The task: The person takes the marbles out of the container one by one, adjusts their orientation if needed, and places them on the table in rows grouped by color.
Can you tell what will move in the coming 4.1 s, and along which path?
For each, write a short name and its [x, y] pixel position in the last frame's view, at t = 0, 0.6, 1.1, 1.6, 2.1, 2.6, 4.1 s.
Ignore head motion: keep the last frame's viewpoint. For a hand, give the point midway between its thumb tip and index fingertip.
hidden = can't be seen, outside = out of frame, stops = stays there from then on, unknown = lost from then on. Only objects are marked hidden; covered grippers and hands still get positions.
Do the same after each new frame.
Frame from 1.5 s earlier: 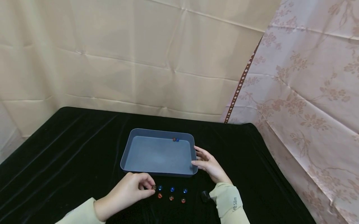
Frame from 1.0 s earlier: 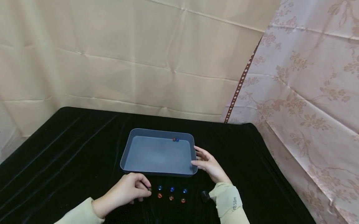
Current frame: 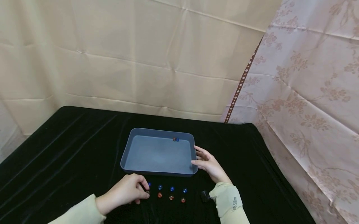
left hand: [150, 194] [150, 194] [145, 190] [150, 175] [159, 164] [173, 148] [174, 135]

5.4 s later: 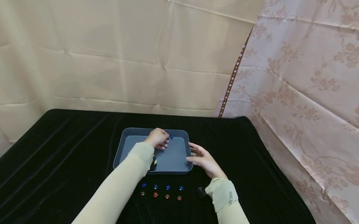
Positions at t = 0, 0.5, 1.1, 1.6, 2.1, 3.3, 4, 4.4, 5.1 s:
amber glass marble: [168, 138] hidden hidden hidden hidden [163, 151] [156, 157] [151, 162] [137, 170]
left hand: [170, 136] [169, 141] [171, 138] [175, 137] [178, 138] [166, 153] [160, 158] [154, 164] [142, 174]

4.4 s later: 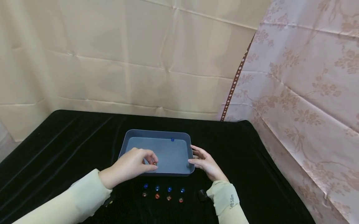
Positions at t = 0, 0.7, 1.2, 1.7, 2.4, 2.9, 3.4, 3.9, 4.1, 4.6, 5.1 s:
amber glass marble: [155, 164] [142, 172] [139, 184] [134, 190] stops
left hand: [158, 166] [146, 175] [144, 187] [139, 195] [137, 195] [137, 194] [136, 195] [133, 194] [133, 193] [140, 174] [149, 152]

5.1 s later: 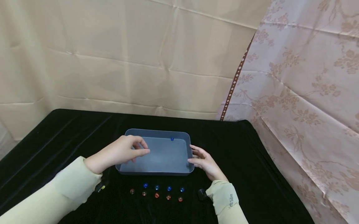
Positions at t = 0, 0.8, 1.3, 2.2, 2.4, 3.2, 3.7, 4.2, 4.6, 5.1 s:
left hand: [149, 151] [162, 137] [166, 132] [168, 132] [169, 132] [173, 133] [174, 135] [175, 140] stops

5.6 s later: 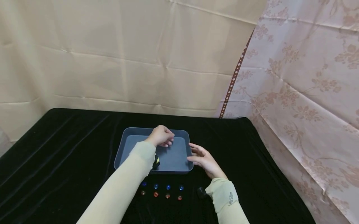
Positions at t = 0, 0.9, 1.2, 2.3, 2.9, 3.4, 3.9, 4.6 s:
blue glass marble: hidden [171, 130] [172, 135] [156, 159] [142, 169] [137, 176] [136, 179] [133, 179]
left hand: [174, 136] [174, 131] [174, 137] [159, 161] [145, 169] [140, 177] [140, 179] [137, 180]

